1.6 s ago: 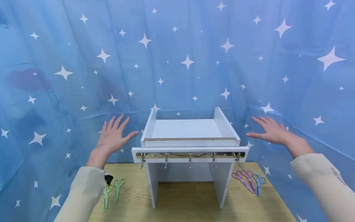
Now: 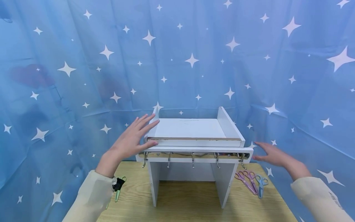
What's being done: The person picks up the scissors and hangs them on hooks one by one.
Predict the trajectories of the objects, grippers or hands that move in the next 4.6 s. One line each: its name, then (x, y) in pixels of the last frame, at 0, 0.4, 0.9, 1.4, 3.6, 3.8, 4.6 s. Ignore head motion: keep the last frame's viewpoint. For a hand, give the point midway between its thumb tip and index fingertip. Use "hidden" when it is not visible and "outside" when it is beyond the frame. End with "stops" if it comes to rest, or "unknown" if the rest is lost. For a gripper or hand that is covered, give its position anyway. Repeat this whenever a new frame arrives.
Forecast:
blue scissors: (261, 185) (261, 185) (261, 185) (261, 185) hidden hidden (262, 174)
left hand: (162, 132) (167, 134) (168, 139) (169, 140) unknown
right hand: (257, 150) (257, 157) (258, 165) (260, 170) unknown

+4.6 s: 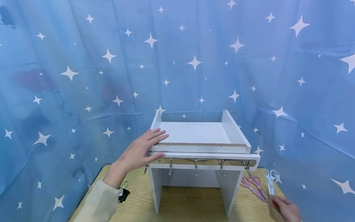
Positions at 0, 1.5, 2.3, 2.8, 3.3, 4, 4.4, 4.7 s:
blue scissors: (270, 181) (276, 171) (256, 186) (251, 187) (250, 188) (249, 189) (245, 182) (245, 182)
right hand: (275, 198) (281, 195) (270, 210) (265, 210) (263, 211) (262, 207) stops

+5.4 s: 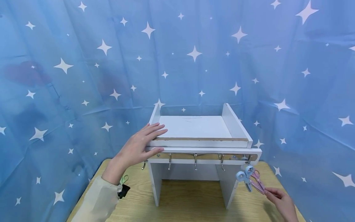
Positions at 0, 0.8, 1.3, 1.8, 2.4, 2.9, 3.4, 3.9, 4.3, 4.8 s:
pink scissors: (255, 186) (255, 186) (253, 184) (251, 186) (251, 185) (267, 164) (282, 155) (277, 160) (265, 166) (242, 178)
right hand: (268, 189) (264, 190) (266, 194) (265, 199) (265, 191) (283, 179) (299, 175) (297, 180) (286, 185) (266, 193)

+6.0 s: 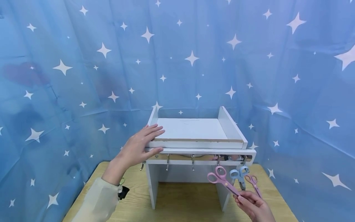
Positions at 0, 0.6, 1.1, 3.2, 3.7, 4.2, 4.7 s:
pink scissors: (224, 181) (216, 176) stops
pink scissors: (254, 184) (254, 184) (254, 184) (260, 172) (269, 149) (275, 145) hidden
right hand: (244, 196) (258, 193) (266, 183) (269, 185) (278, 168) (284, 167) unknown

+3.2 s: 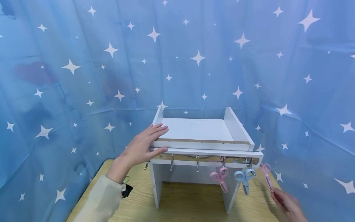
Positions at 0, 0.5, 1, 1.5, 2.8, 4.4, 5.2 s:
pink scissors: (267, 176) (277, 152) (284, 148) hidden (208, 177) (200, 184) (196, 178)
right hand: (277, 189) (286, 172) (294, 171) unknown

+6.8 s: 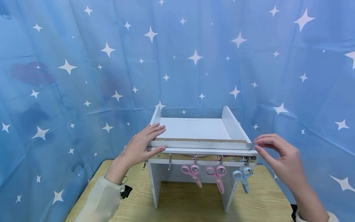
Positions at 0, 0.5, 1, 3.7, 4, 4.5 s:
light green scissors: hidden hidden hidden hidden (108, 186) (110, 153)
right hand: (260, 147) (251, 143) stops

